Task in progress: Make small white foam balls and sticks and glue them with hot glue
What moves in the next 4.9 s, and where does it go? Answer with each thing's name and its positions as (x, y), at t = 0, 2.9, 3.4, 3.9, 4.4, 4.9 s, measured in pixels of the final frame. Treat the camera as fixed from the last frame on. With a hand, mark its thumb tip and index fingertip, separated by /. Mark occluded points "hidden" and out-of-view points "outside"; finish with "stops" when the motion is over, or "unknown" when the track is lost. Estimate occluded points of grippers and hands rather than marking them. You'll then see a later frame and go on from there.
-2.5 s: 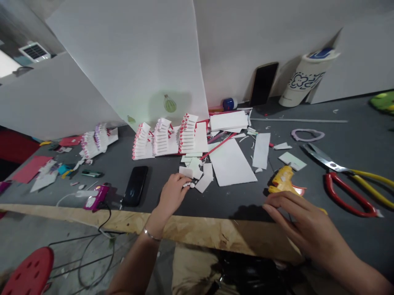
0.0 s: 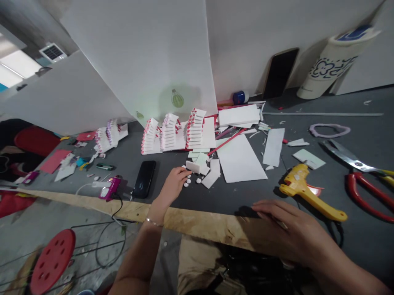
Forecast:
white paper strip: (274, 147) (280, 133) (259, 207) (250, 201) (238, 202) (234, 201)
left hand: (185, 179)/(192, 175) (276, 146)/(278, 146) (259, 205)/(246, 200) (221, 201)/(221, 202) (209, 200)/(216, 200) (210, 200)/(213, 202)
right hand: (264, 215)/(254, 212) outside (271, 195)/(263, 199) (271, 202)/(272, 201) (269, 208)/(259, 206) (263, 207)/(257, 209)

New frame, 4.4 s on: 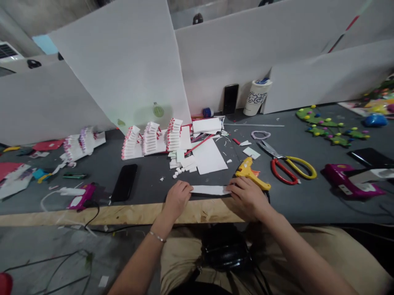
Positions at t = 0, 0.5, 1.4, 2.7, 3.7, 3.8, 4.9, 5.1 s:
left hand: (188, 193)/(193, 192) (188, 192)/(191, 194) (188, 191)/(186, 195) (201, 203)/(205, 195) (190, 194)/(191, 197) (190, 189)/(192, 191) (191, 193)/(191, 194) (191, 193)/(190, 194)
right hand: (231, 191)/(225, 191) (227, 190)/(224, 193) (226, 188)/(229, 193) (202, 210)/(204, 190) (231, 194)/(226, 195) (226, 188)/(228, 193) (231, 195)/(228, 196) (230, 192)/(232, 195)

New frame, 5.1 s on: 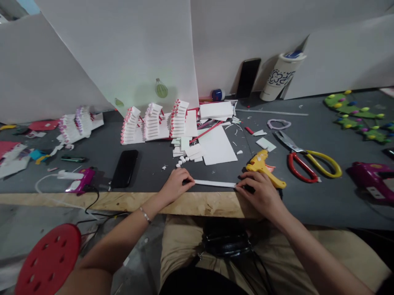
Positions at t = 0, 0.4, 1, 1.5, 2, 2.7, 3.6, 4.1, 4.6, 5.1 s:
white paper strip: (215, 184) (214, 183) (215, 184) (215, 184) (216, 184) (214, 182) (214, 181) (213, 177) (213, 157) (219, 144)
left hand: (194, 183)/(192, 185) (194, 183)/(192, 185) (194, 183)/(195, 182) (198, 187)/(198, 188) (198, 186)/(196, 187) (197, 182)/(198, 185) (199, 184)/(202, 185) (198, 179)/(200, 179) (200, 164)/(203, 169) (206, 158)/(210, 160)
right hand: (237, 185)/(238, 188) (239, 185)/(238, 187) (239, 185)/(236, 185) (236, 192)/(232, 194) (237, 188)/(236, 193) (236, 182)/(236, 188) (233, 183)/(230, 187) (230, 179)/(228, 182) (228, 150)/(226, 154) (204, 157)/(201, 156)

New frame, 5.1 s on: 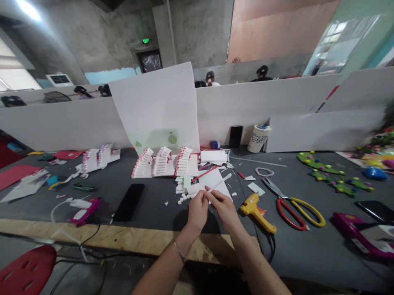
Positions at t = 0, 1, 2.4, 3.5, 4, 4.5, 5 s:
white paper strip: (218, 184) (215, 193) (216, 202) (213, 200) (219, 199) (212, 201) (218, 201)
left hand: (208, 196)/(211, 199) (212, 206)/(212, 214) (216, 201)/(216, 209) (210, 205)/(212, 203) (214, 205)/(215, 207) (211, 205)/(214, 209) (204, 217)/(204, 211)
right hand: (206, 194)/(203, 193) (214, 198)/(213, 197) (220, 196)/(220, 202) (218, 197)/(214, 196) (226, 190)/(223, 191) (216, 199)/(216, 205) (221, 194)/(221, 196)

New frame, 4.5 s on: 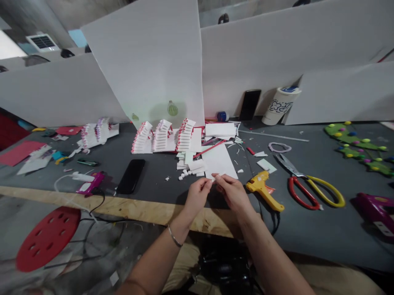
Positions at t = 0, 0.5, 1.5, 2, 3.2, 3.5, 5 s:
white paper strip: (212, 179) (219, 179) (215, 183) (225, 180) (231, 183) (227, 188) (216, 189)
left hand: (211, 182)/(214, 186) (203, 194)/(203, 188) (205, 202)/(208, 204) (211, 190)/(213, 198) (215, 193)/(216, 198) (208, 193)/(209, 199) (216, 190)/(215, 192)
right hand: (217, 177)/(216, 182) (224, 171)/(223, 173) (216, 176)/(215, 177) (225, 175)/(222, 178) (237, 176)/(237, 172) (253, 169)/(250, 166) (221, 194)/(216, 201)

